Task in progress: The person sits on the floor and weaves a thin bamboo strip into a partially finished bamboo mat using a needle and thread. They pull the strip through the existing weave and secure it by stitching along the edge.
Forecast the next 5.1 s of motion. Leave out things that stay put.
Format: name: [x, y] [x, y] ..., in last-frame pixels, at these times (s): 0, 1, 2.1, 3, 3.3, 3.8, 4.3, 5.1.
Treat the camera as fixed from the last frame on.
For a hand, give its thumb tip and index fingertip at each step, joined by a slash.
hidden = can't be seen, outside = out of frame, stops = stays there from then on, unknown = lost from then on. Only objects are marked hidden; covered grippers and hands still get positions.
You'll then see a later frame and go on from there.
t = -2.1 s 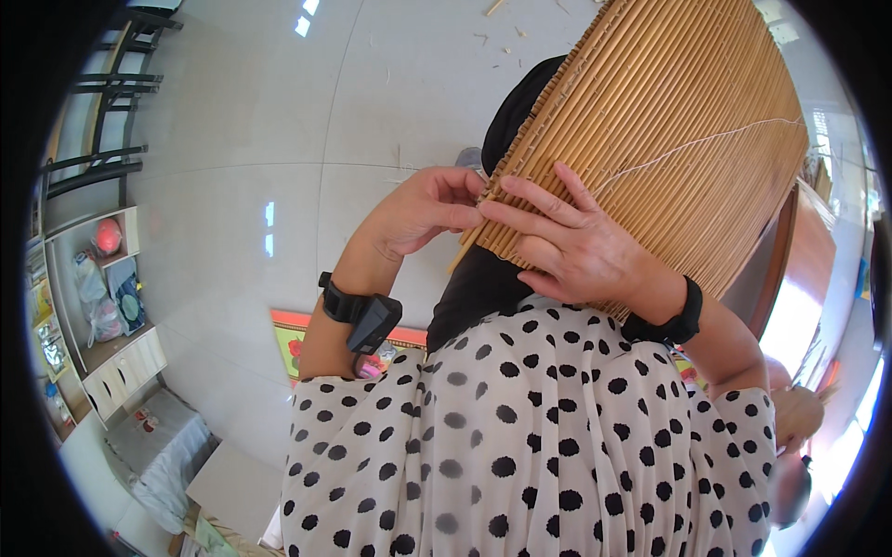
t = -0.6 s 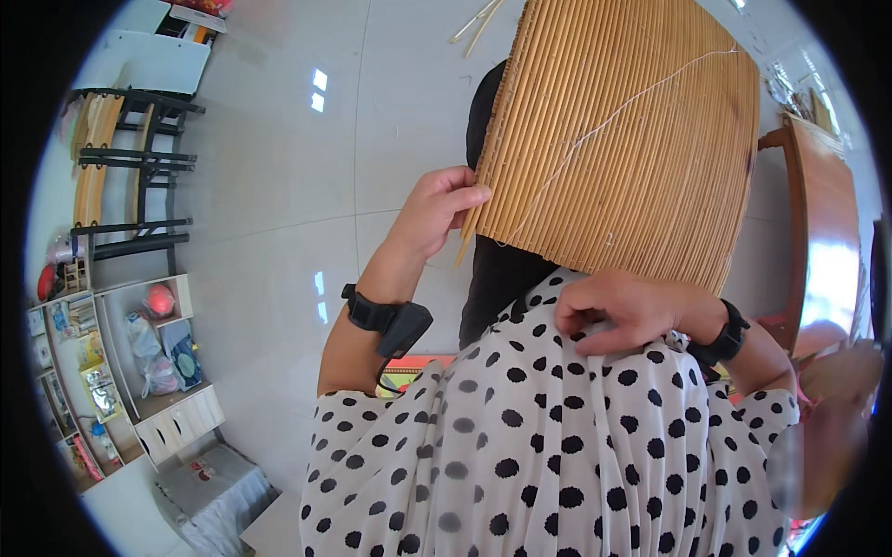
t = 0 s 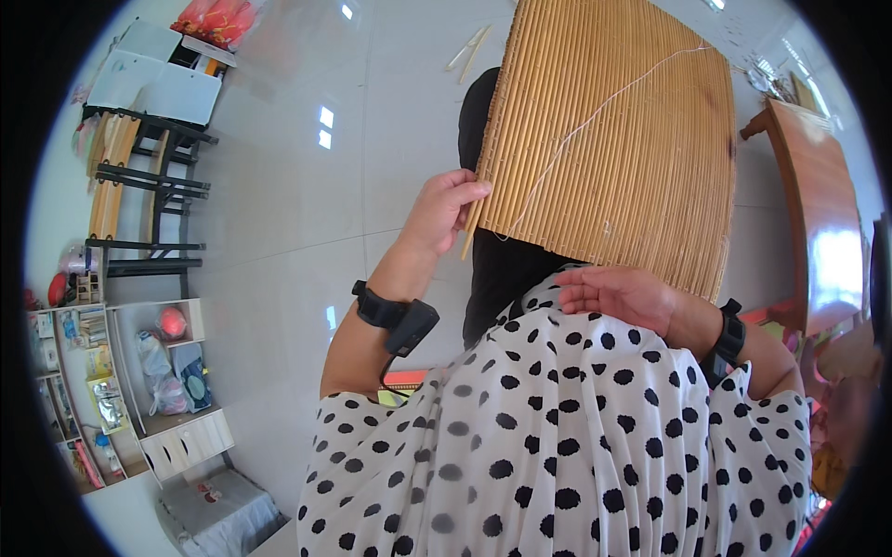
woven bamboo mat: [616, 139] [624, 153] [615, 109] [626, 121] stops
needle with white thread: [596, 111] [599, 119] [589, 98] [607, 109] stops
left hand: [485, 181]/[484, 191] [482, 172]/[480, 183] [561, 202]/[562, 212] [592, 205]/[591, 211] [591, 196]/[590, 212] [599, 203]/[594, 209] [603, 204]/[601, 208] [602, 202]/[603, 208]
right hand: [579, 274]/[556, 285] [583, 271]/[566, 276] [624, 245]/[599, 245] [604, 244]/[595, 250] [606, 241]/[601, 249] [609, 242]/[602, 246] [628, 261]/[620, 279] [627, 266]/[628, 287]

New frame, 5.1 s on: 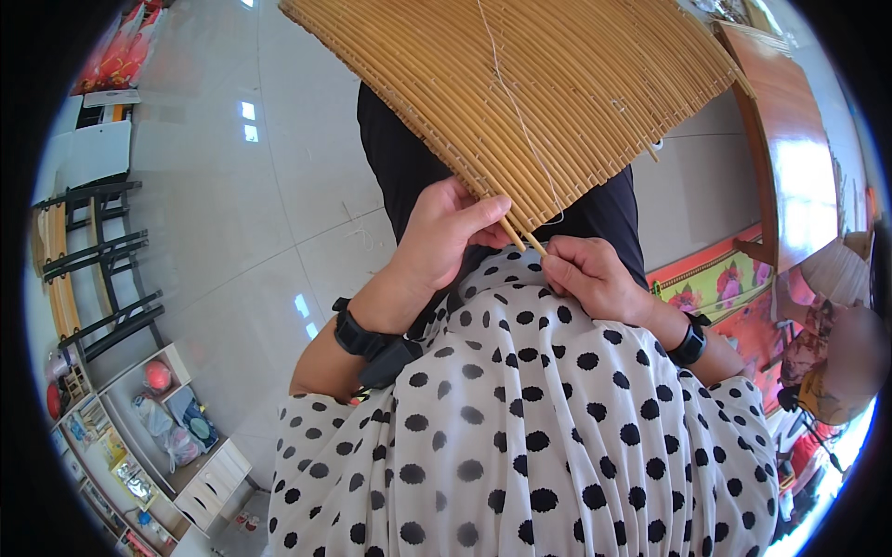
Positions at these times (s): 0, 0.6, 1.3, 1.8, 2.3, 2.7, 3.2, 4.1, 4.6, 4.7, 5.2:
woven bamboo mat: [524, 77] [515, 70] [498, 55] [510, 71] [518, 79] [518, 81] [521, 84] [508, 45] [518, 80] [520, 81] [524, 85]
needle with white thread: [498, 72] [488, 66] [483, 52] [485, 65] [488, 78] [487, 81] [491, 83] [490, 43] [494, 80] [497, 84] [499, 87]
left hand: [501, 195]/[507, 195] [496, 185]/[504, 185] [511, 200]/[517, 193] [495, 214]/[498, 204] [484, 223]/[484, 225] [480, 220]/[481, 227] [477, 217]/[484, 216] [487, 219]/[493, 207] [479, 214]/[488, 208] stops
right hand: [544, 261]/[551, 280] [530, 258]/[543, 276] [550, 195]/[536, 194] [532, 204]/[527, 206] [527, 204]/[521, 203] [526, 205]/[523, 202] [527, 209]/[521, 193] [538, 215]/[529, 193] [527, 244]/[520, 241] [525, 277]/[524, 277] [520, 275]/[527, 281]

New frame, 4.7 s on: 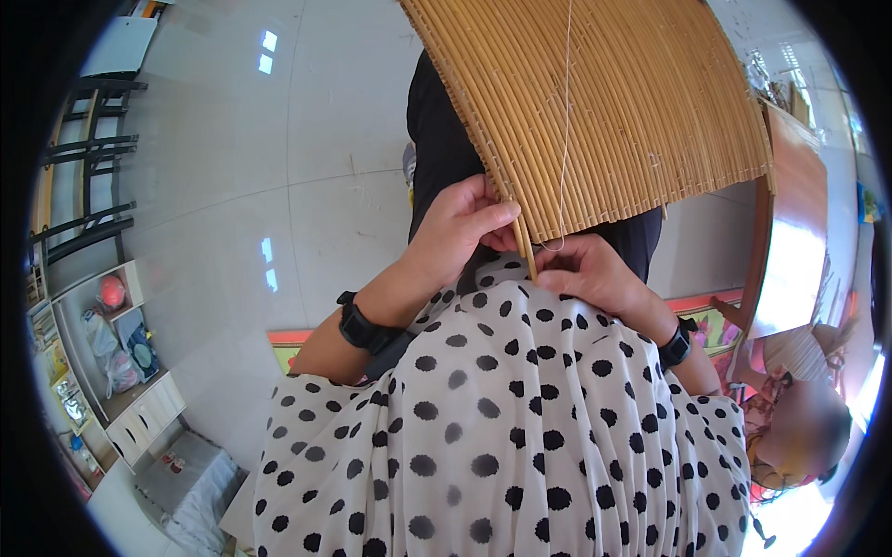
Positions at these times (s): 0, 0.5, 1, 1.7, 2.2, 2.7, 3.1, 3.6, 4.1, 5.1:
woven bamboo mat: [590, 92] [590, 97] [589, 93] [588, 88] [586, 70] [587, 69] [572, 50] [534, 61] [525, 73] [541, 77]
needle with white thread: [567, 86] [566, 90] [566, 87] [573, 85] [582, 75] [583, 66] [563, 50] [524, 64] [502, 69] [517, 59]
left hand: [511, 203]/[517, 200] [510, 203]/[517, 195] [516, 204]/[522, 194] [535, 208]/[541, 195] [572, 210]/[573, 209] [599, 213]/[594, 220] [611, 223]/[605, 234] [587, 246]/[594, 240] outside outside
right hand: [534, 278]/[531, 278] [528, 275]/[531, 282] [527, 263]/[527, 279] [560, 250]/[550, 274] [570, 257]/[565, 261] [607, 225]/[589, 218] [619, 216]/[605, 224] [652, 235]/[645, 239] [660, 240]/[660, 246] [658, 245]/[650, 243]

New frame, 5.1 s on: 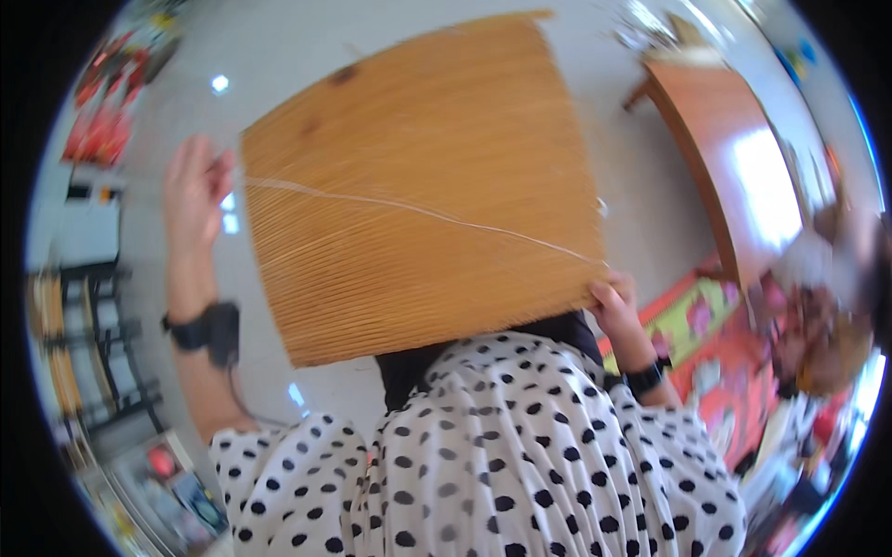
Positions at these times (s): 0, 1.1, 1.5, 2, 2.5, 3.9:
woven bamboo mat: [425, 195] [450, 181] [457, 181] [453, 168] [459, 165] [372, 3]
needle with white thread: [390, 203] [496, 231] [556, 318] [616, 228] [616, 228] [779, 26]
left hand: [197, 136]/[205, 144] [465, 256]/[477, 240] [549, 325]/[553, 313] [599, 261]/[599, 253] [599, 261]/[597, 255] [765, 29]/[749, 12]
right hand: [589, 283]/[582, 284] [573, 282]/[562, 291] [572, 278]/[560, 284] [572, 279]/[563, 286] [580, 277]/[567, 282] [591, 136]/[573, 113]

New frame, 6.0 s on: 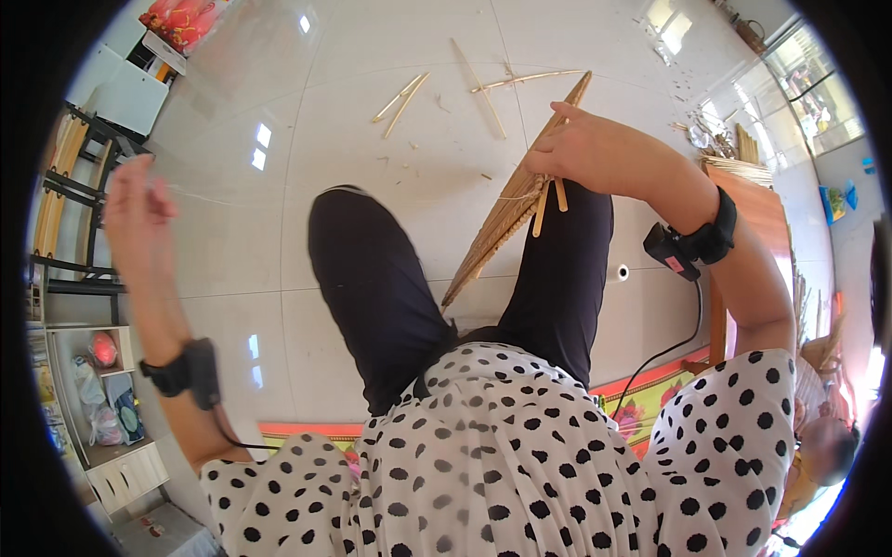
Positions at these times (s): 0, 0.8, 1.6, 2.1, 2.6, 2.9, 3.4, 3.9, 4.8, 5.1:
woven bamboo mat: [516, 195] [501, 132] [512, 144] [512, 136] [509, 127] [498, 121] [487, 145] stops
needle with white thread: [181, 192] [476, 204] [462, 224] [466, 223] [474, 213] [491, 197] [362, 146] [480, 182] [495, 190] [499, 191]
left hand: [140, 169]/[151, 158] [467, 216]/[462, 202] [463, 210]/[465, 197] [466, 210]/[474, 188] [471, 198]/[475, 183] [486, 188]/[480, 179] [324, 128]/[328, 123] [451, 199]/[458, 185] [457, 214]/[453, 211] [462, 213]/[465, 204]
right hand: [558, 162]/[551, 168] [523, 165]/[517, 138] [491, 248]/[501, 209] [490, 238]/[495, 201] [478, 227]/[498, 198] [480, 207]/[505, 189] [503, 211]/[528, 193] [516, 215]/[539, 197] stops

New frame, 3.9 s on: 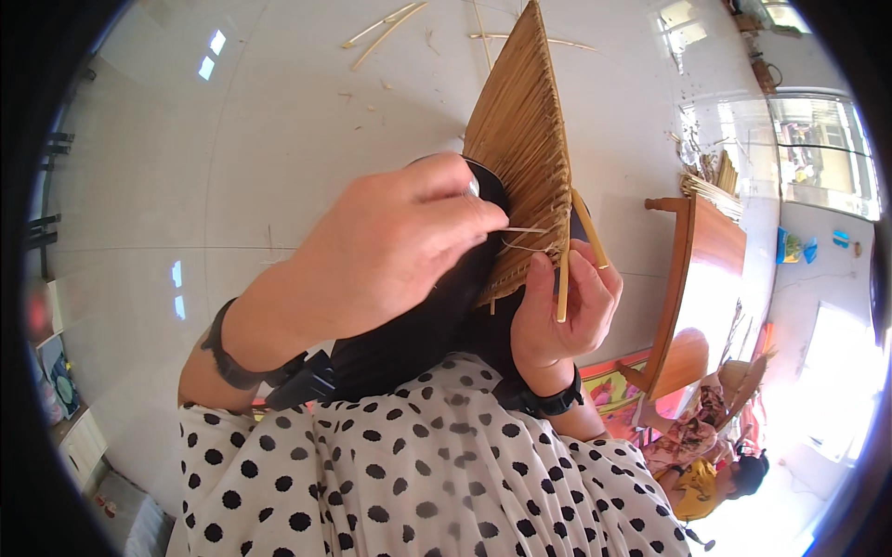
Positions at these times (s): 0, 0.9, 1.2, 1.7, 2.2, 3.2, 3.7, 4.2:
needle with white thread: [521, 230] [532, 239] [536, 240] [538, 239] [539, 238] hidden hidden hidden
left hand: [473, 237]/[491, 225] [471, 252]/[469, 249] [477, 251]/[487, 243] [477, 257]/[463, 254] [480, 245]/[502, 234] [480, 253]/[472, 246] [490, 258]/[482, 249] [480, 264]/[479, 253]
right hand: [535, 255]/[574, 251] [535, 257]/[572, 254] [540, 261]/[574, 258] [537, 263]/[574, 261] [536, 264]/[576, 260] [546, 264]/[587, 264] stops

